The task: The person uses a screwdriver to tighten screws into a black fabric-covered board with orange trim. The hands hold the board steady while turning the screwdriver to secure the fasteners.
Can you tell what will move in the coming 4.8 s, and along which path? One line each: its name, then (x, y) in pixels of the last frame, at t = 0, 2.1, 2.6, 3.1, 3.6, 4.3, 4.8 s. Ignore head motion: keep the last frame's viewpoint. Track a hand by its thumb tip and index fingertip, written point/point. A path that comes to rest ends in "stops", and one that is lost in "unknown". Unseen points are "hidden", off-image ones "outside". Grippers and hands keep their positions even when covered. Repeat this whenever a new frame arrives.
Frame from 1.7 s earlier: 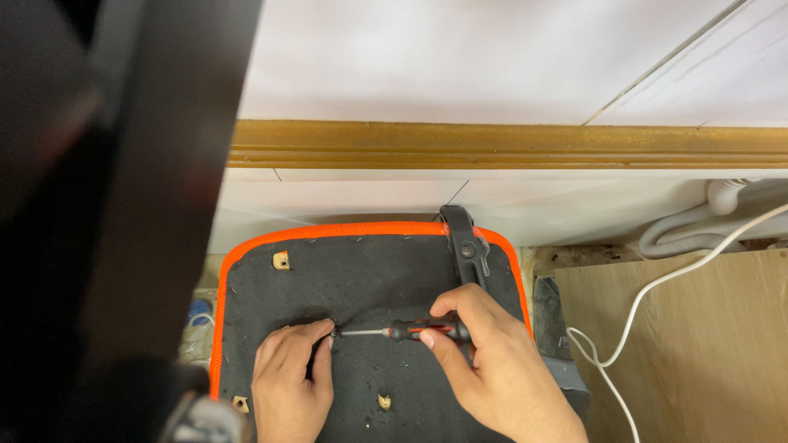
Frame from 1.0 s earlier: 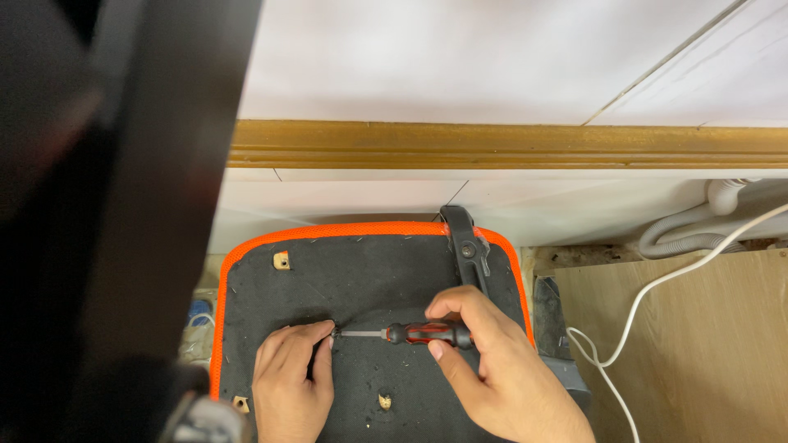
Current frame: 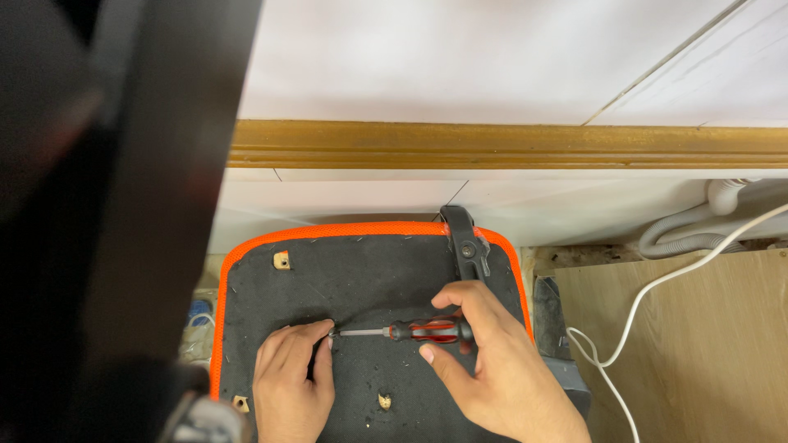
black and red screwdriver: (412, 330) (399, 341) (396, 344) (398, 343) (398, 343) (392, 349) (395, 340)
right hand: (428, 341)/(439, 300) (407, 353)/(423, 312) (406, 359)/(410, 321) (408, 363)/(425, 322) (413, 363)/(422, 328) (409, 372)/(406, 349) (414, 357)/(410, 343)

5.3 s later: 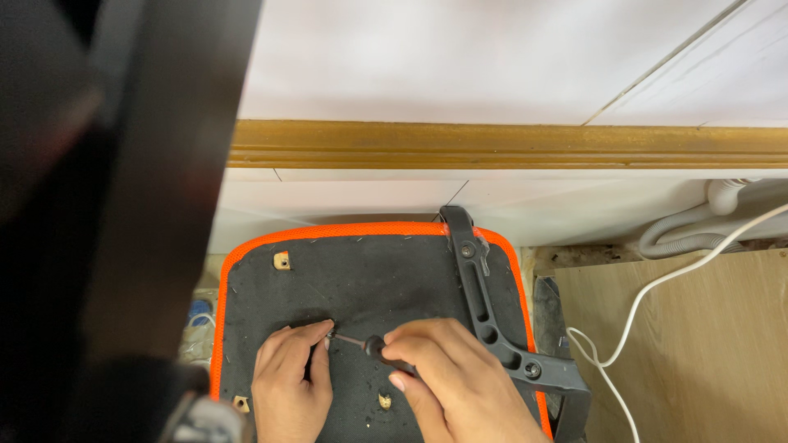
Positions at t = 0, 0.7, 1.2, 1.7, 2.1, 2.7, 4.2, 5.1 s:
left hand: (325, 338)/(328, 325) (324, 339)/(327, 325) (324, 337)/(327, 325) (324, 337)/(327, 325) (325, 338)/(328, 324) (323, 337)/(326, 325) (327, 344)/(326, 327) (328, 357)/(315, 322)
right hand: (395, 372)/(397, 349) (401, 364)/(416, 332) (403, 372)/(416, 328) (397, 369)/(418, 326) (393, 379)/(404, 327) (397, 353)/(410, 323) (401, 369)/(414, 308) (398, 377)/(412, 347)

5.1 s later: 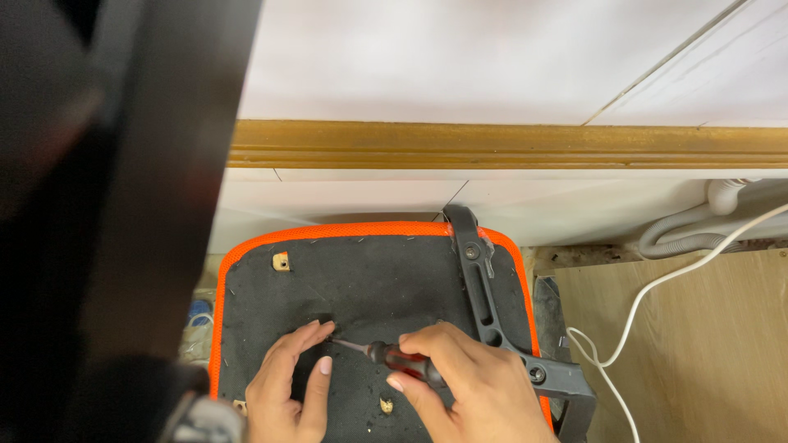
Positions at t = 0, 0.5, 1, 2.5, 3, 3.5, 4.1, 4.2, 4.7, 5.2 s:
black and red screwdriver: (392, 356) (391, 358) (383, 361) (434, 364) (491, 342) (518, 347) (509, 332) (506, 332) (491, 308) (488, 291)
small metal screw: (331, 340) (332, 340) (329, 338) (361, 348) hidden hidden hidden hidden hidden hidden
left hand: (328, 359)/(315, 323) (340, 367)/(316, 325) (324, 349)/(324, 327) (350, 355)/(351, 330) (378, 348)/(363, 338) (415, 344)/(411, 334) (446, 330)/(441, 309) (451, 329)/(446, 310) (449, 321)/(443, 308) (449, 318)/(446, 307)
right hand: (399, 378)/(412, 348) (391, 379)/(417, 349) (386, 385)/(404, 350) (447, 365)/(446, 333) (510, 350)/(520, 309) (515, 350)/(543, 313) (506, 330)/(531, 300) (501, 329)/(532, 295) (465, 310)/(462, 290) (461, 303)/(452, 283)

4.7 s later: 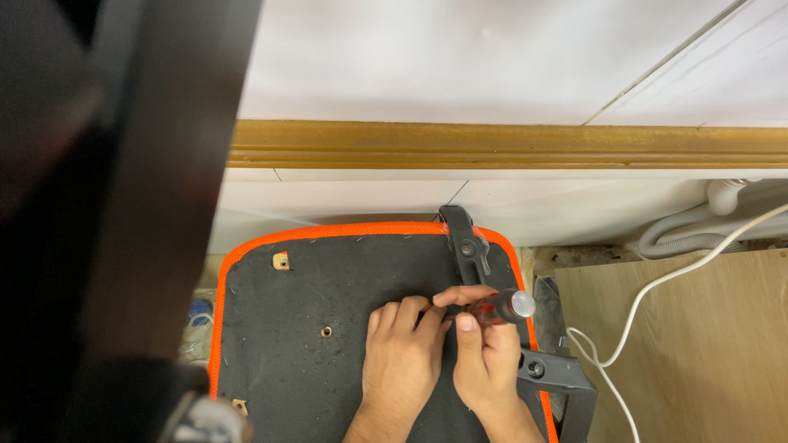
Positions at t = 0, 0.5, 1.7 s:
black and red screwdriver: (488, 310) (485, 293) (476, 282)
right hand: (461, 312)/(459, 292) (457, 305)/(449, 285) (457, 296)/(457, 279)

